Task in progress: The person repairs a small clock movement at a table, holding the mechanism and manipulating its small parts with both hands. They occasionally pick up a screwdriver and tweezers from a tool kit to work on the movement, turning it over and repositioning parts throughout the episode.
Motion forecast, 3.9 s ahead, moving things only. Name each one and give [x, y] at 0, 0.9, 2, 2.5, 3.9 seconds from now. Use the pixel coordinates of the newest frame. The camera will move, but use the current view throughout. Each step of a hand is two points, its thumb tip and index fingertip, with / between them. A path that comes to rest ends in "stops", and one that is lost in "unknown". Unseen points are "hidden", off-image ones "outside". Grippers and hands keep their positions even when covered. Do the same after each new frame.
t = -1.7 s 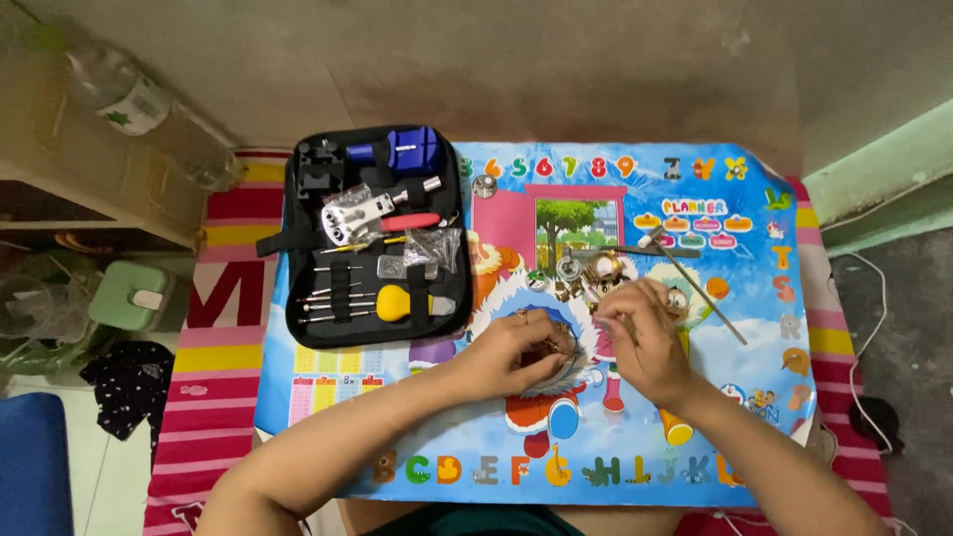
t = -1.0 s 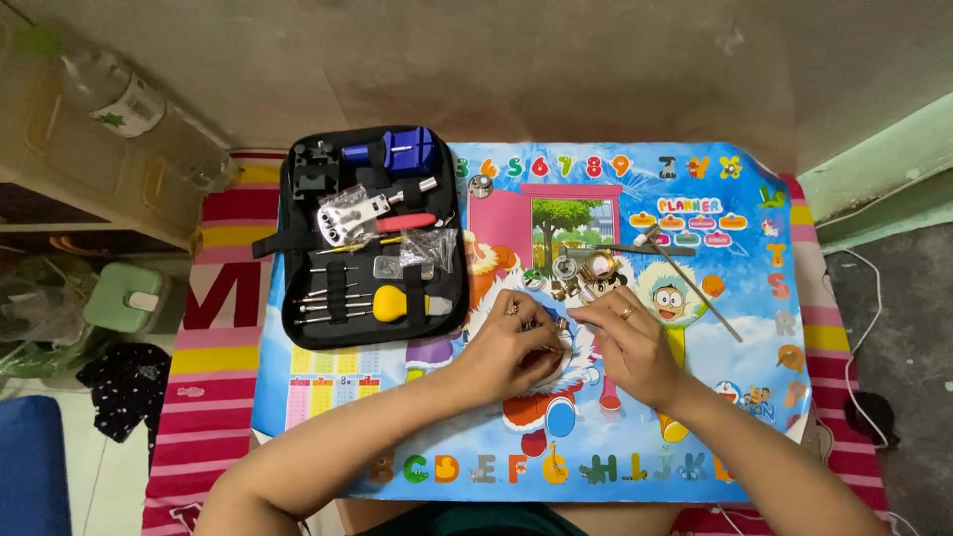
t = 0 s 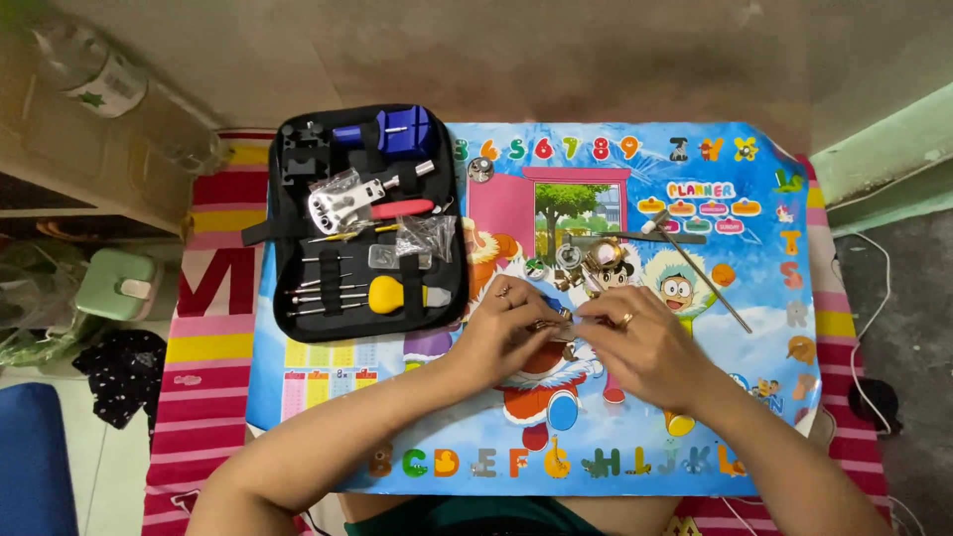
right hand: [590, 332]/[575, 338] [572, 339]/[566, 338] [578, 339]/[572, 348] [579, 335]/[571, 344] [590, 331]/[571, 330]

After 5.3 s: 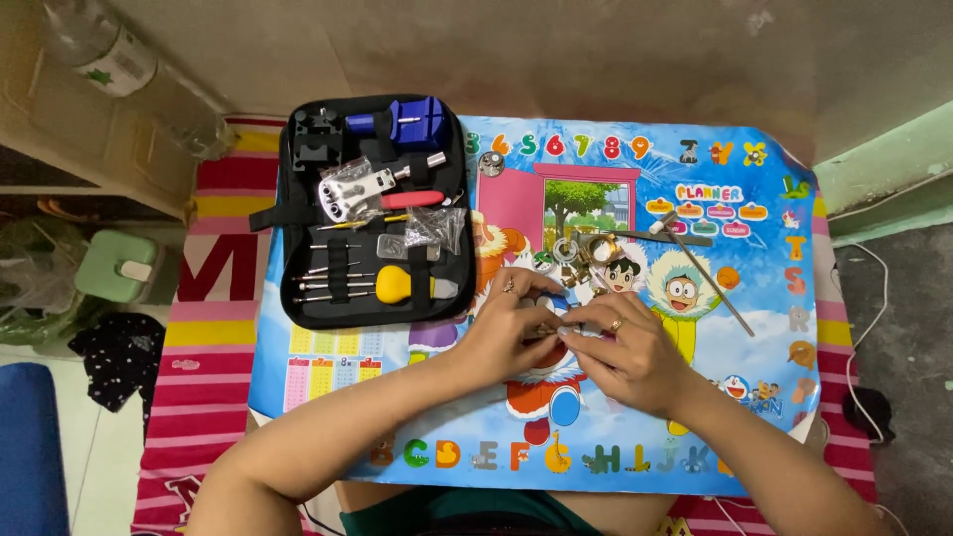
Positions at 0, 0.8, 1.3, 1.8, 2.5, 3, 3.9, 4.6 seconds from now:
small watchmaker's hammer: [704, 275] [629, 304] [617, 323] [625, 309] [691, 257] [696, 271] stops
metal watch link band: [552, 326] [549, 329] [549, 330] [549, 329] [551, 325] [558, 306] [518, 298] [541, 300]
left hand: [557, 335]/[559, 325] [557, 335]/[560, 329] [557, 334]/[559, 328] [556, 334]/[558, 327] [561, 329]/[554, 325] [549, 299]/[565, 315] [531, 271]/[524, 287] [554, 300]/[556, 299]
right hand: [572, 339]/[562, 343] [637, 304]/[607, 304] [623, 319]/[600, 319] [625, 319]/[599, 315] [682, 251]/[671, 240] [654, 267]/[641, 265] [621, 281]/[618, 293] [601, 304]/[599, 301]

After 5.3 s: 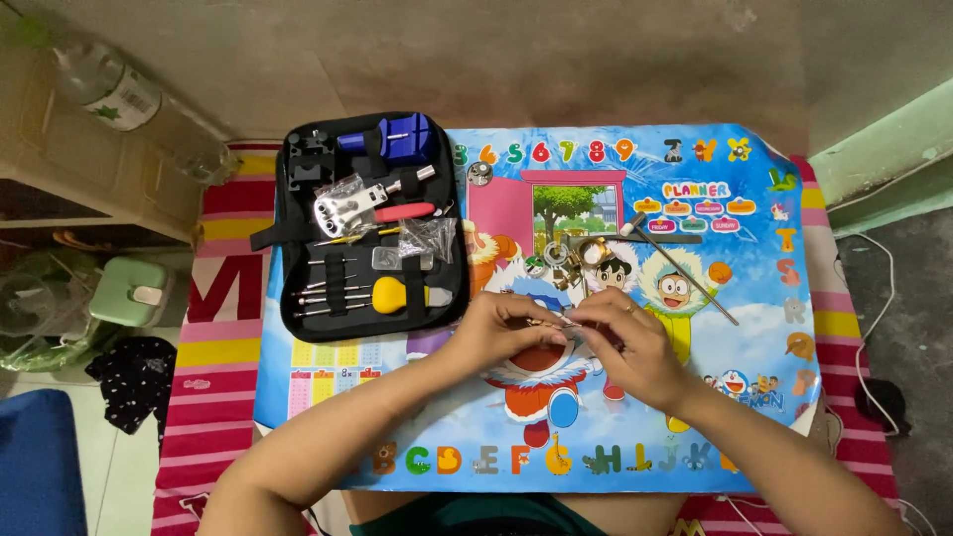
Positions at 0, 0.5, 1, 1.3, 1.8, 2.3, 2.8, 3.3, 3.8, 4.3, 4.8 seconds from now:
right hand: [584, 327]/[566, 317] [589, 319]/[573, 318] [581, 327]/[571, 324] [572, 336]/[567, 326] [568, 335]/[563, 333] [595, 294]/[589, 296] [586, 294]/[578, 296] [585, 300]/[586, 310] [589, 325]/[566, 326] [584, 325]/[570, 328] [569, 331]/[552, 333]

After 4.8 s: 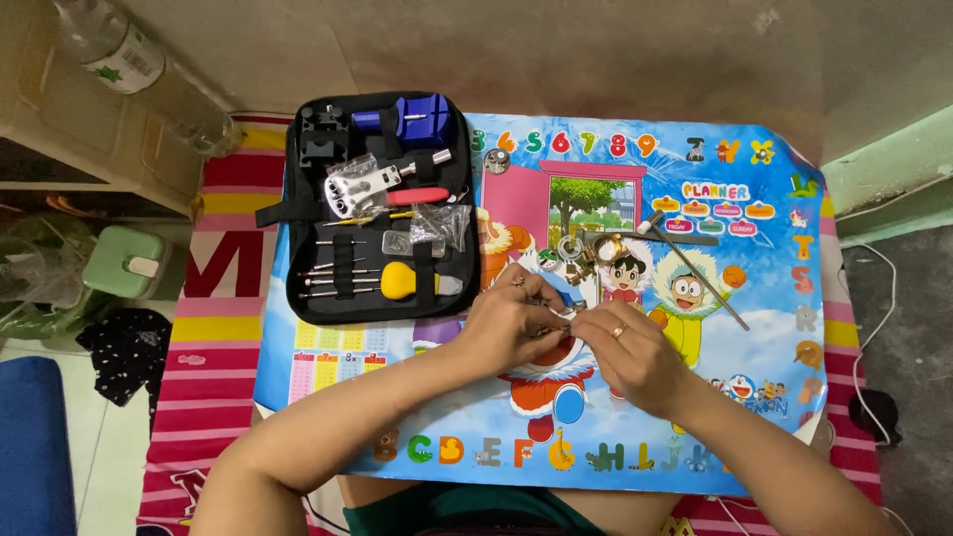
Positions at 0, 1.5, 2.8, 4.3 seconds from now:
small watchmaker's hammer: [697, 272] [697, 272] [697, 272] [634, 315]
right hand: [582, 324]/[565, 325] [589, 324]/[572, 328] [580, 332]/[565, 331] [621, 320]/[613, 318]

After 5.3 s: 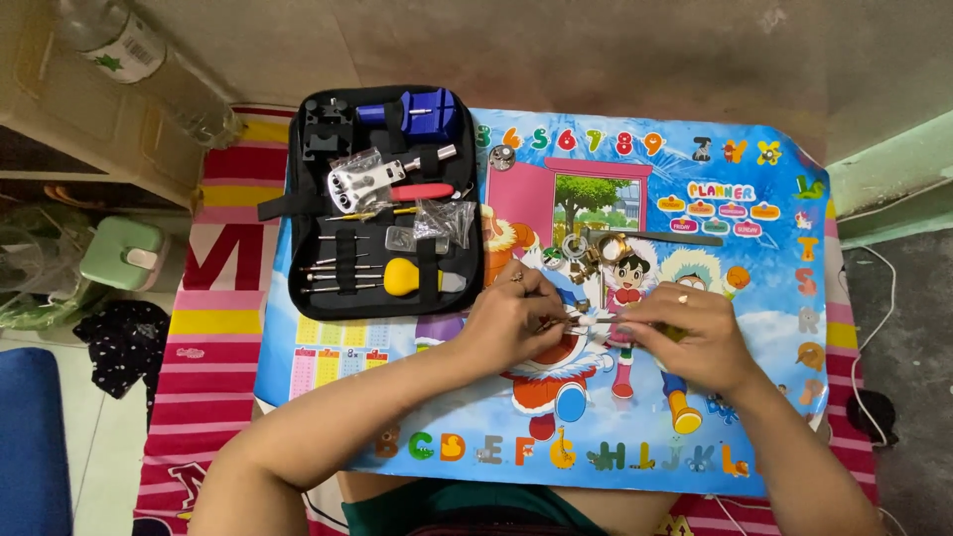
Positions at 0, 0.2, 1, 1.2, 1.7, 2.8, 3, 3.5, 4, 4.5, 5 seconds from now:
small watchmaker's hammer: [637, 319] [638, 325] [705, 266] [703, 254] [707, 253] [695, 253] [698, 253] [708, 259] stops
metal watch link band: [557, 320] [558, 322] [561, 316] [565, 308] [548, 302] [550, 307] [554, 309] [536, 287] [549, 295] [546, 299] [558, 302]
left hand: [563, 324]/[562, 317] [563, 324]/[561, 319] [564, 320]/[558, 314] [563, 308]/[562, 303] [553, 290]/[567, 284] [557, 291]/[558, 289] [558, 291]/[558, 290] [561, 291]/[561, 283] [567, 304]/[569, 293] [568, 301]/[571, 291] [575, 314]/[578, 304]
right hand: [625, 320]/[611, 319] [622, 326]/[610, 326] [685, 260]/[683, 253] [694, 246]/[689, 234] [694, 242]/[689, 228] [689, 240]/[683, 232] [687, 241]/[682, 233] [600, 289]/[592, 288] [592, 295]/[588, 293] [589, 304]/[588, 307] [596, 306]/[593, 300]

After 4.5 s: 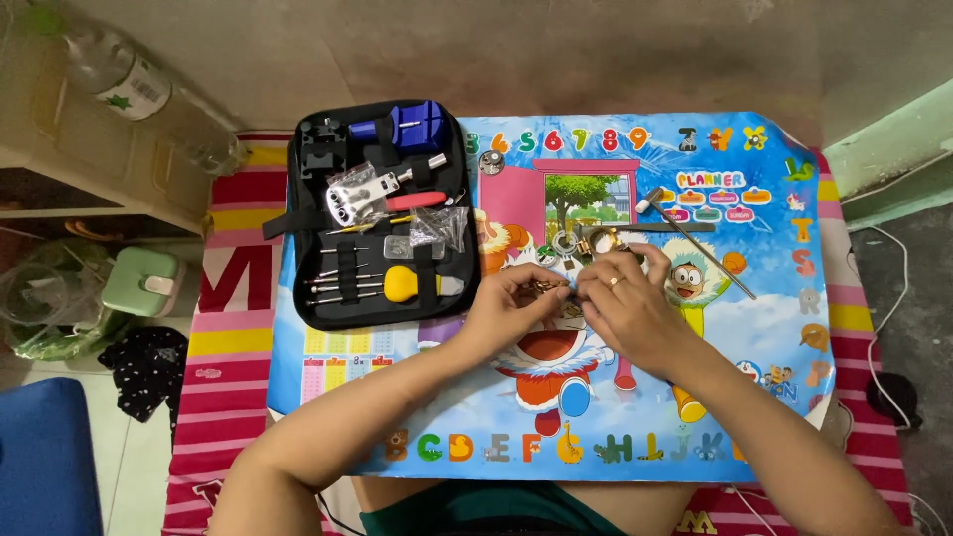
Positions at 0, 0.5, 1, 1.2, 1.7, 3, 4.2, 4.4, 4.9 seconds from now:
metal watch link band: [542, 292] [553, 294] [557, 298] [556, 299] [547, 295] [551, 312] stops
left hand: [563, 292]/[566, 283] [570, 304]/[573, 295] [566, 307]/[571, 300] [567, 308]/[570, 299] [558, 298]/[559, 294] [562, 317]/[558, 314] stops
right hand: [584, 295]/[583, 297] [591, 296]/[587, 289] [588, 299]/[582, 297] [586, 300]/[580, 298] [624, 275]/[615, 272] [622, 309]/[621, 304] [565, 273]/[566, 245] [561, 243]/[557, 230] [559, 252]/[563, 245]

